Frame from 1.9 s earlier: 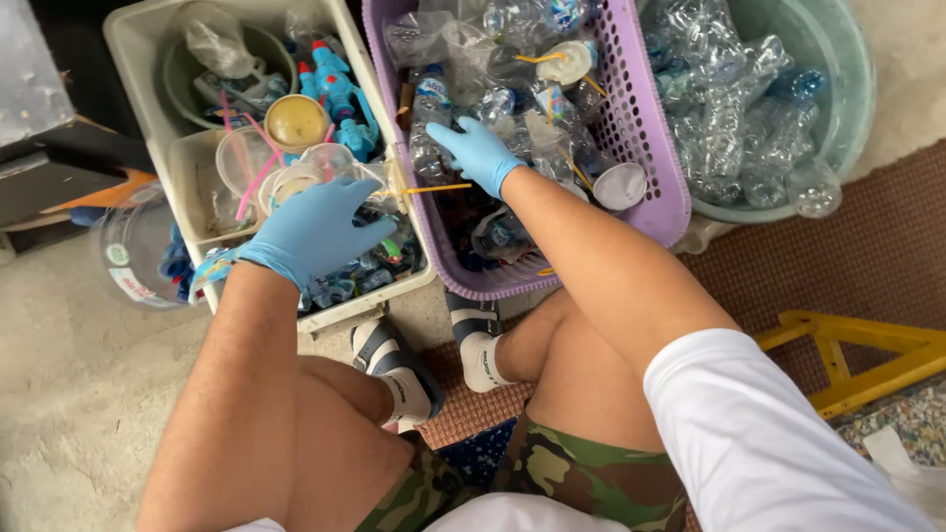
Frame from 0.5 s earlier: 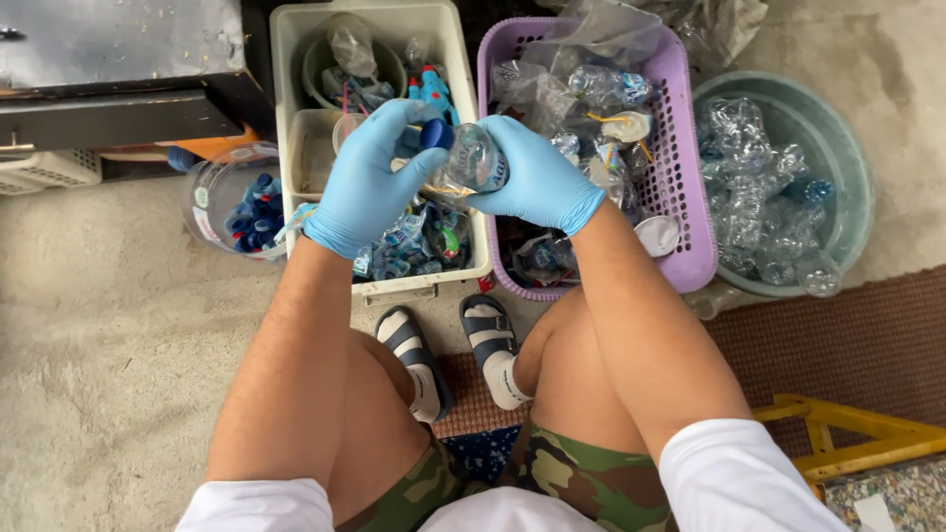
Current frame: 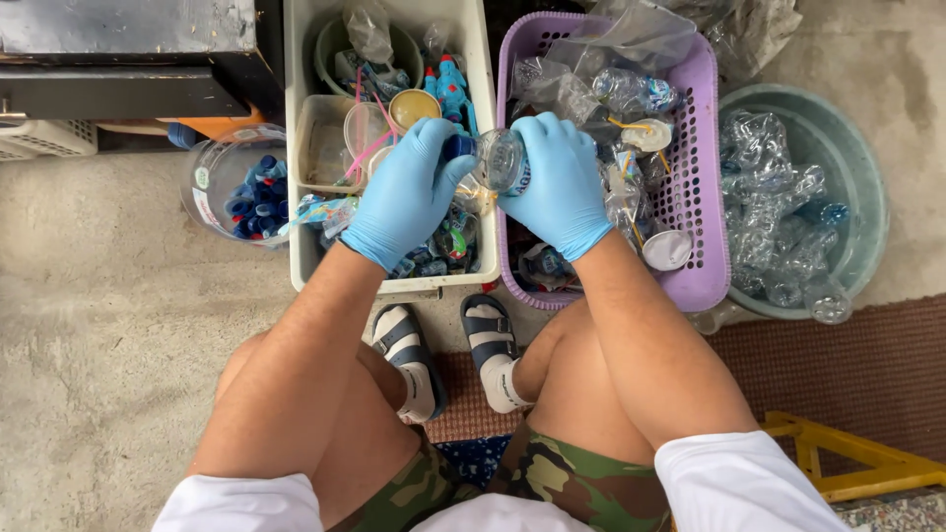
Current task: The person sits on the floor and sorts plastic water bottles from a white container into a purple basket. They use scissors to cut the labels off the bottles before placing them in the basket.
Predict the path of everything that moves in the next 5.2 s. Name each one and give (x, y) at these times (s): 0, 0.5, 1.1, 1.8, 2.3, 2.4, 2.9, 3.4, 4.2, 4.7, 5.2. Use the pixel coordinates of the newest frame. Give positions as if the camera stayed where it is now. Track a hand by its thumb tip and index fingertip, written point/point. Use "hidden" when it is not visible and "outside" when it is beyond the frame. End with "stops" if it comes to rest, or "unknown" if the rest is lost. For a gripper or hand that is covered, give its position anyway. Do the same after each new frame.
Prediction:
clear plastic water bottle: (498, 160) (508, 196) (484, 167) (481, 183) (479, 182) (477, 183) (476, 183) (460, 180) (382, 132) (383, 143) (398, 158)
dark blue bottle cap: (458, 148) (469, 188) (441, 159) (442, 173) (433, 170) (427, 164) (267, 129) hidden hidden hidden hidden
dark-handled scissors: hidden hidden hidden hidden hidden hidden hidden hidden hidden (447, 214) (462, 166)
blue Aqua bottle label: (519, 173) (529, 202) (505, 177) (503, 189) (501, 189) (500, 190) (494, 195) (477, 193) (383, 147) (381, 142) (400, 142)
left hand: (471, 158)/(455, 133) (482, 203)/(485, 168) (454, 167)/(440, 160) (456, 181)/(439, 163) (437, 180)/(441, 158) (431, 169)/(432, 150) (249, 141)/(256, 120) (268, 147)/(255, 128) (416, 150)/(389, 113) (416, 149)/(381, 96) (417, 173)/(412, 132)
right hand: (508, 195)/(514, 142) (509, 229)/(497, 181) (504, 186)/(500, 143) (488, 201)/(491, 172) (483, 204)/(481, 165) (482, 202)/(478, 164) (467, 215)/(465, 167) (442, 212)/(445, 162) (490, 166)/(481, 133) (444, 213)/(437, 201) (504, 151)/(473, 109)

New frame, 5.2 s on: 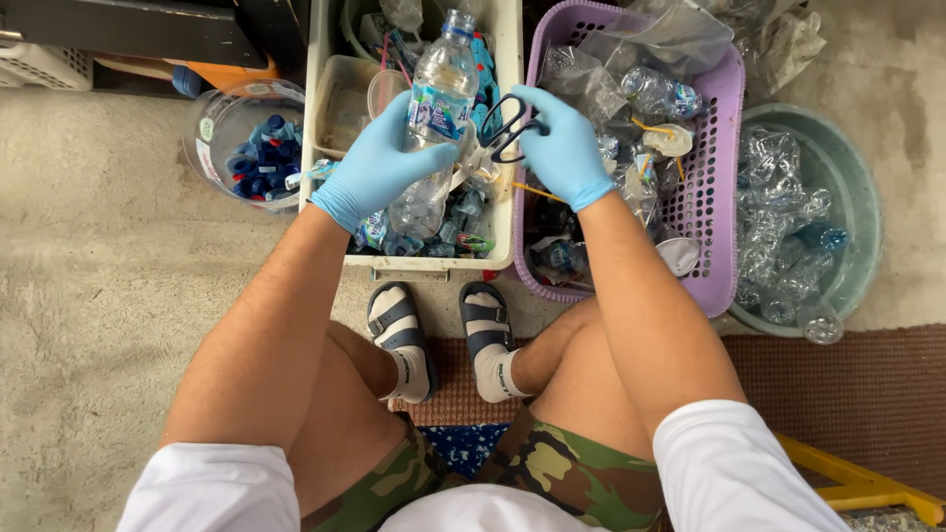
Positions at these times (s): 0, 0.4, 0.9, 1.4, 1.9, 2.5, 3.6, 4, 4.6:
clear plastic water bottle: (435, 130) (463, 160) (447, 158) (418, 131) (370, 78) (363, 78) (359, 86) (345, 105) (388, 129)
dark-handled scissors: (491, 148) (514, 137) (497, 141) (490, 159) (481, 169) (456, 191) (455, 197) (480, 182) (477, 201)
blue Aqua bottle label: (439, 114) (471, 148) (454, 141) (423, 117) (356, 47) (359, 67) (356, 75) (311, 64) (360, 90)
left hand: (454, 147)/(451, 105) (480, 183)/(483, 114) (463, 174)/(467, 128) (448, 156)/(435, 105) (361, 65)/(395, 61) (369, 79)/(350, 21) (367, 84)/(343, 33) (326, 59)/(298, 15) (390, 80)/(367, 43)
right hand: (537, 138)/(510, 90) (539, 136)/(531, 80) (525, 138)/(495, 117) (517, 165)/(502, 127) (481, 201)/(474, 171) (472, 215)/(433, 207) (447, 221)/(431, 206) (503, 209)/(500, 193) (504, 224)/(495, 229)

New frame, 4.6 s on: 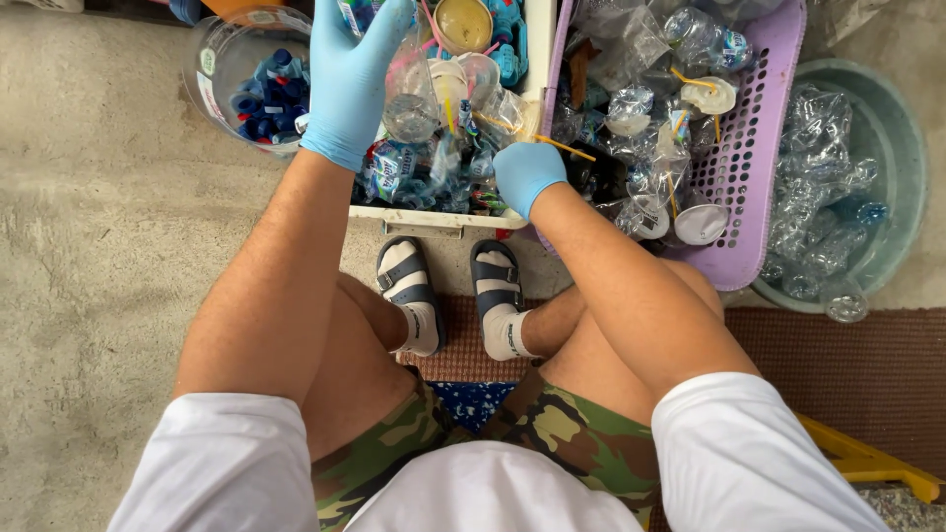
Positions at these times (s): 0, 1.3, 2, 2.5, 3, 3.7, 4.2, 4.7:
clear plastic water bottle: (401, 62) (523, 59) (510, 62) (511, 66) stops
blue Aqua bottle label: (370, 12) (524, 51) (511, 57) (514, 56) (507, 59) (507, 56) (509, 55) (520, 50)
left hand: (403, 1)/outside (520, 88)/(494, 69) (483, 79)/(478, 82) (472, 65)/(482, 54) (458, 55)/(459, 60) (457, 56)/(460, 59) (460, 51)/(460, 56) (474, 55)/(463, 46)
right hand: (520, 179)/(510, 184) (485, 136)/(552, 16) (474, 140)/(545, 23) (472, 138)/(527, 26) (466, 132)/(530, 23) (471, 136)/(520, 24) (469, 139)/(502, 40) (475, 135)/(506, 36)

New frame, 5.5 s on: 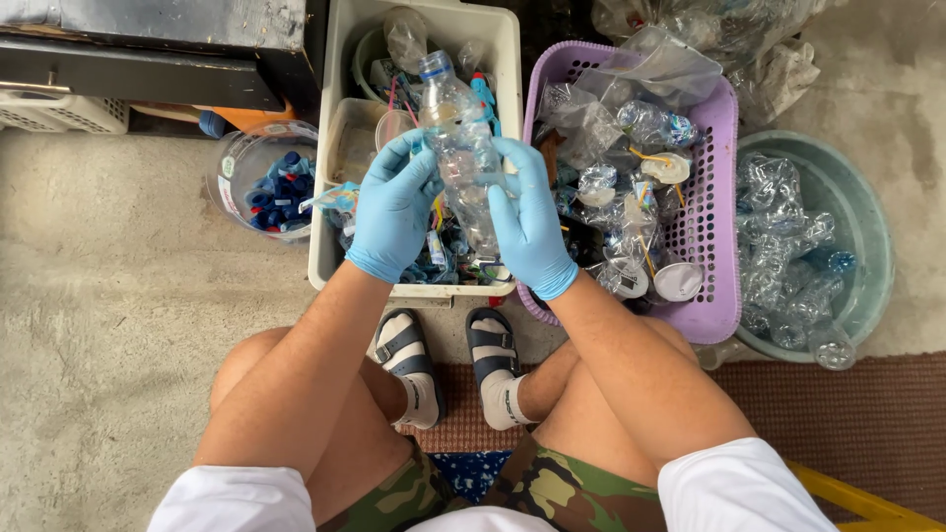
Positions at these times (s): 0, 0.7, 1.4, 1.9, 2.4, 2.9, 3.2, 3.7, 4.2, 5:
clear plastic water bottle: (463, 155) (472, 172) (493, 172) (506, 169) (511, 168) (523, 167) (533, 169) (545, 161) (554, 145) (700, 187)
blue Aqua bottle label: (429, 145) (453, 167) (425, 148) (281, 168) hidden hidden hidden hidden (378, 166) hidden
left hand: (432, 151)/(424, 140) (452, 164)/(434, 138) (415, 148)/(413, 139) (286, 166)/(280, 161) (275, 191)/(256, 197) (294, 173)/(277, 162) (299, 191)/(293, 186) (284, 183)/(281, 181) (352, 171)/(350, 163) (449, 198)/(455, 179)
right hand: (496, 186)/(493, 142) (461, 206)/(477, 141) (494, 182)/(503, 123) (500, 193)/(507, 130) (509, 180)/(520, 125) (508, 178)/(523, 119) (527, 171)/(538, 110) (533, 171)/(553, 108) (564, 168)/(592, 109) (728, 220)/(762, 175)

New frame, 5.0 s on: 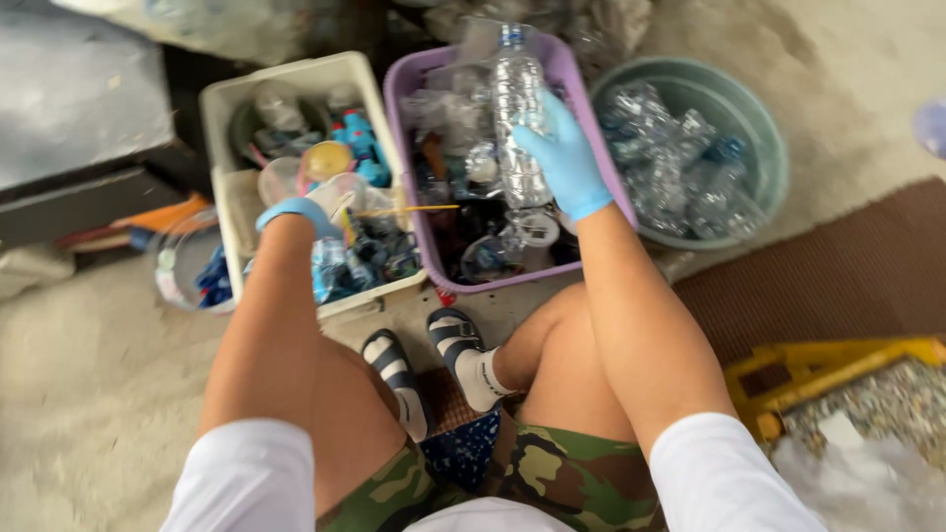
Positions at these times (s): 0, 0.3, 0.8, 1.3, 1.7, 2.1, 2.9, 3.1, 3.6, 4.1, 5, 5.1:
clear plastic water bottle: (520, 118) (586, 132) (661, 180) (692, 183) (662, 177) stops
crumpled clear Aqua bottle: (494, 256) (494, 256) (494, 256) (494, 256) (494, 256) (494, 256) (494, 256) (477, 258) (487, 230) (433, 163) (314, 172) (313, 170)
left hand: (346, 215)/(347, 198) (361, 194)/(333, 194) (472, 182)/(451, 168) (474, 185)/(458, 170) (461, 186)/(443, 171) (405, 187)/(393, 187) (402, 175)/(390, 175) (406, 175)/(390, 182) (413, 184)/(401, 178) (450, 152)/(433, 129) (318, 150)/(311, 163) (317, 157)/(311, 173)
right hand: (511, 127)/(534, 84) (582, 127)/(593, 114) (659, 168)/(664, 185) (708, 180)/(725, 197) (610, 126)/(617, 113) (447, 219)/(443, 220) (454, 237)/(462, 242) (494, 252)/(492, 246) (491, 233)/(498, 228) (409, 202)/(405, 162) (326, 211)/(338, 182) (335, 207)/(336, 179)

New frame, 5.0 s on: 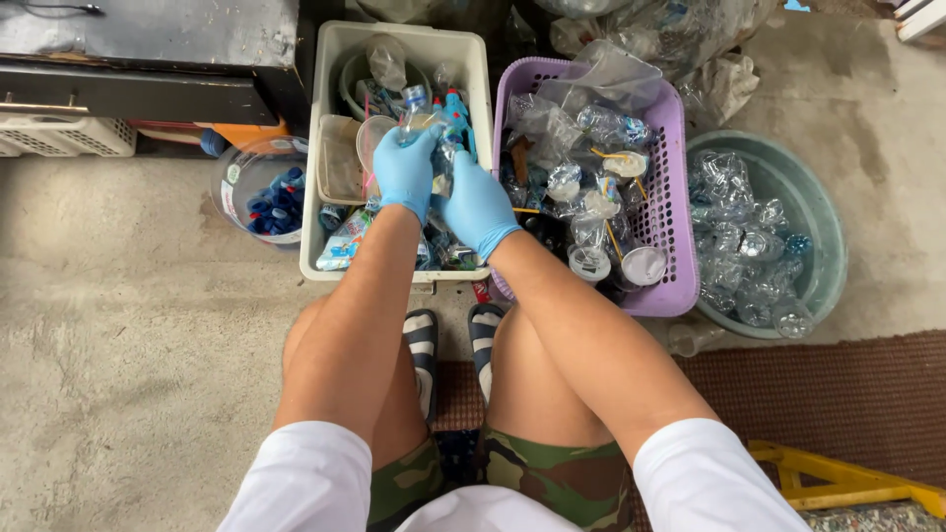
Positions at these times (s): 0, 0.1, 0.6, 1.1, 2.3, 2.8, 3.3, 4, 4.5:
dark-handled scissors: (463, 250) (463, 250) (463, 250) (463, 250) hidden hidden (457, 164) (442, 158) (460, 166)
crumpled clear Aqua bottle: (430, 148) (428, 145) (427, 143) (400, 145) (393, 157) (385, 150) (396, 136) (399, 141) (389, 122)
left hand: (441, 128)/(428, 138) (436, 134)/(423, 147) (438, 114)/(427, 117) (369, 92)/(360, 79) (376, 104)/(346, 99) (364, 93)/(339, 84) (366, 86)/(366, 74) (365, 90)/(369, 72) (343, 76)/(355, 54)
right hand: (436, 191)/(454, 167) (442, 189)/(451, 162) (424, 182)/(442, 163) (447, 174)/(447, 183) (461, 250)/(463, 250) (484, 204)/(490, 197) (480, 182)/(473, 167) (460, 181)/(451, 140) (470, 175)/(447, 174)

